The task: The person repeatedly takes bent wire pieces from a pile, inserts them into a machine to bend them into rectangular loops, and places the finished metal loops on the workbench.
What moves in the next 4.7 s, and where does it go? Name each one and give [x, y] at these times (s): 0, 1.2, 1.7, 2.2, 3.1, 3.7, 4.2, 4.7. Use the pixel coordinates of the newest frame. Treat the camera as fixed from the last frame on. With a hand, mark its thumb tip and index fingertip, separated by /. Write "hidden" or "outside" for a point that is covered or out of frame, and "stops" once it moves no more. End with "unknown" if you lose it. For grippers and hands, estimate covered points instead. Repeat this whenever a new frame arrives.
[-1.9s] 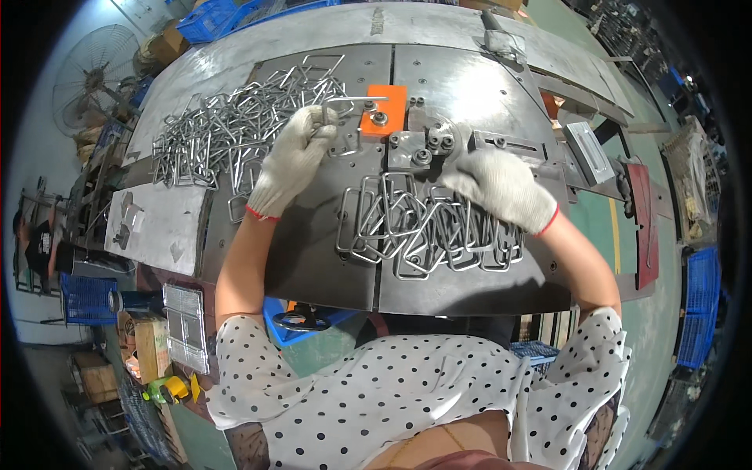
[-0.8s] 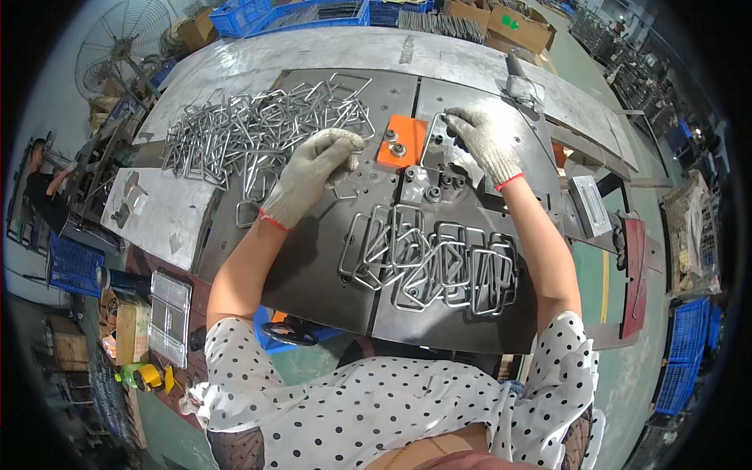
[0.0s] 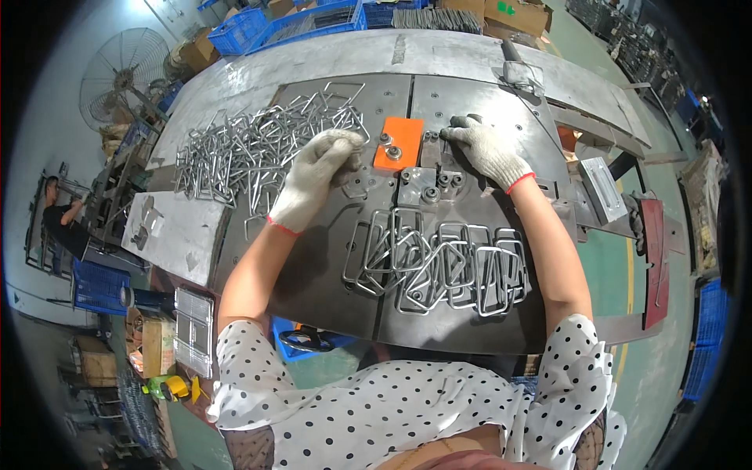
left hand: [347, 139]/[359, 142] [441, 122]/[449, 125] [439, 124]/[448, 125] [441, 123]/[451, 126] [442, 126]/[451, 127] [443, 125]/[452, 127] [443, 127]/[452, 128] [342, 67]/[350, 64]

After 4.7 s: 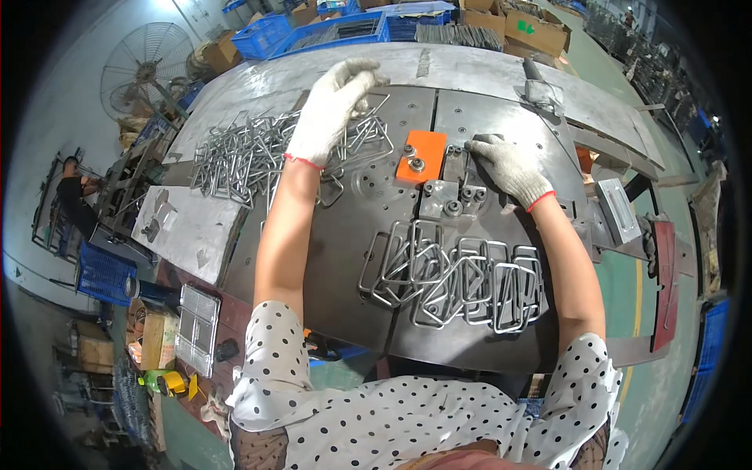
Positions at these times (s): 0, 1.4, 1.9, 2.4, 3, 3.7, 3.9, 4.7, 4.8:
bent steel wire piece: [465, 168] [463, 165] [484, 164] [467, 276] stops
bent steel wire piece: hidden [343, 154] [392, 149] [397, 154] [451, 141] [446, 154] [455, 155] [460, 166] [459, 166]
left hand: [372, 73]/[379, 71] [338, 146]/[333, 122] [369, 170]/[369, 143] [370, 183]/[377, 158] [368, 177]/[386, 175] [369, 176]/[387, 179] unknown
right hand: [485, 159]/[473, 145] [475, 151]/[470, 141] [444, 136]/[463, 141] [443, 222]/[463, 211] [460, 121]/[461, 119] [456, 135]/[458, 129] [471, 139]/[468, 126] [481, 161]/[465, 149] [480, 161]/[465, 151]

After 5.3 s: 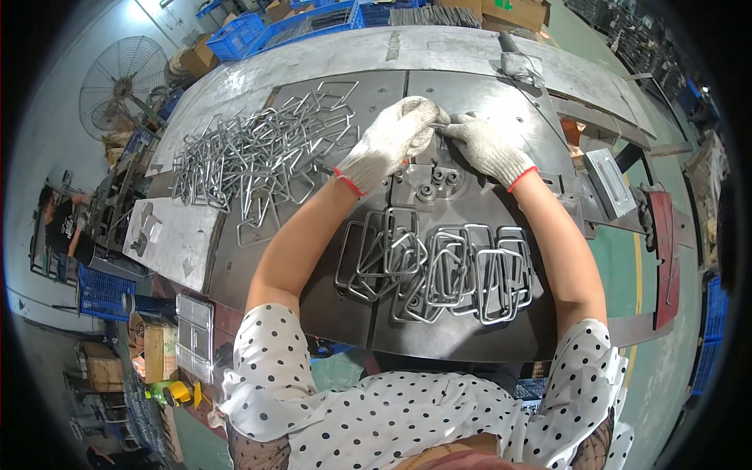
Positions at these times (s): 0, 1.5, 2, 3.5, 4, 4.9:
bent steel wire piece: [435, 153] [438, 152] [439, 152] [441, 149] [427, 145] [442, 264]
bent steel wire piece: hidden hidden hidden [328, 145] [336, 154] [392, 165]
left hand: [430, 106]/[443, 121] [433, 109]/[444, 120] [432, 108]/[443, 120] [305, 160]/[312, 146] [326, 176]/[332, 162] [331, 169]/[342, 158]
right hand: [458, 141]/[442, 131] [460, 141]/[442, 129] [465, 138]/[443, 128] [456, 136]/[443, 124] [400, 123]/[430, 124] [412, 169]/[422, 155]

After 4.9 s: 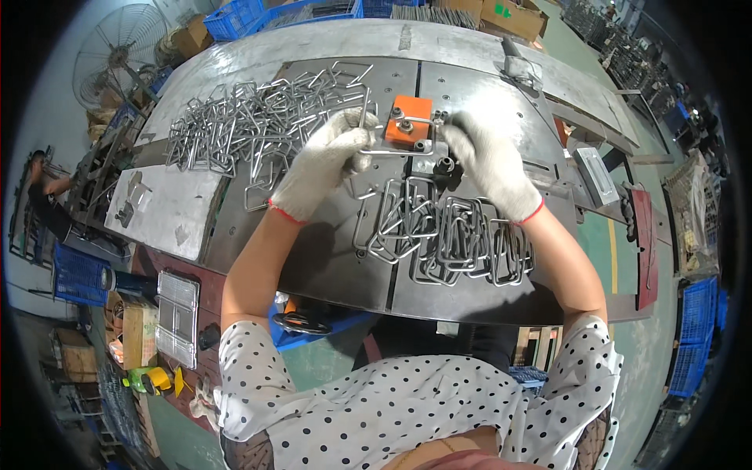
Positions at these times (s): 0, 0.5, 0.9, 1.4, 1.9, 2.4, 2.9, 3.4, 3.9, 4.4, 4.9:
bent steel wire piece: [421, 135] [413, 141] [441, 105] [434, 115] [448, 132] [440, 132] [445, 132] [445, 133] [448, 133] stops
bent steel wire piece: [362, 123] [358, 149] [355, 170] [356, 170] [353, 170] hidden hidden hidden hidden hidden hidden
left hand: [365, 132]/[374, 124] [392, 165]/[403, 151] [363, 131]/[374, 129] [362, 132]/[374, 129] [349, 125]/[361, 126] [439, 85]/[445, 88] [445, 99]/[453, 104] [447, 99]/[454, 104] stops
right hand: [438, 140]/[445, 132] [426, 118]/[412, 127] [450, 86]/[440, 72] [441, 99]/[431, 88] [466, 124]/[452, 116] stops

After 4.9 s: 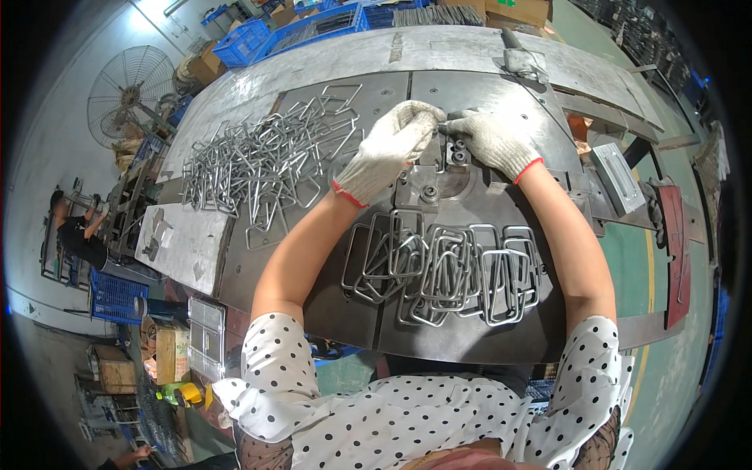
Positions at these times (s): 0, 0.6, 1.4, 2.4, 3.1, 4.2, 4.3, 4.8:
bent steel wire piece: [444, 152] [443, 150] [444, 150] [444, 151] [445, 150] [444, 146] [451, 146] [449, 262]
bent steel wire piece: hidden hidden hidden hidden [305, 161] [343, 177] [347, 173] [358, 169]
left hand: [428, 122]/[437, 121] [350, 72]/[360, 71] [307, 123]/[308, 117] [251, 155]/[244, 147] [311, 152]/[303, 146] [333, 174]/[331, 164] [334, 173]/[333, 163] [343, 164]/[347, 151]
right hand: [460, 136]/[442, 129] [460, 136]/[445, 127] [462, 135]/[448, 125] [465, 136]/[450, 124] [463, 137]/[449, 126] [403, 123]/[438, 124] [406, 124]/[440, 126] [457, 215]/[477, 213]

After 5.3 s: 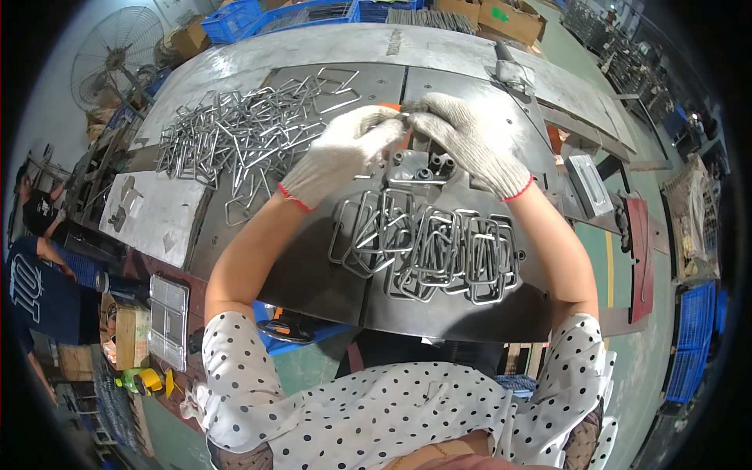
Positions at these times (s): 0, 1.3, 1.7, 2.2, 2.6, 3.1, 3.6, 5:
bent steel wire piece: [411, 147] [433, 139] [435, 141] [433, 141] [433, 141] [431, 141] [435, 140] [439, 141]
left hand: [395, 128]/[400, 126] [421, 92]/[429, 92] [436, 108]/[446, 110] [437, 110]/[446, 111] [438, 111]/[446, 112] [436, 112]/[445, 111] [436, 113]/[446, 111] [377, 46]/[389, 43]
right hand: [417, 121]/[413, 108] [450, 130]/[438, 123] [452, 132]/[439, 125] [451, 132]/[437, 124] [453, 133]/[439, 125] [452, 132]/[439, 125] [450, 131]/[438, 123] [462, 130]/[443, 120]

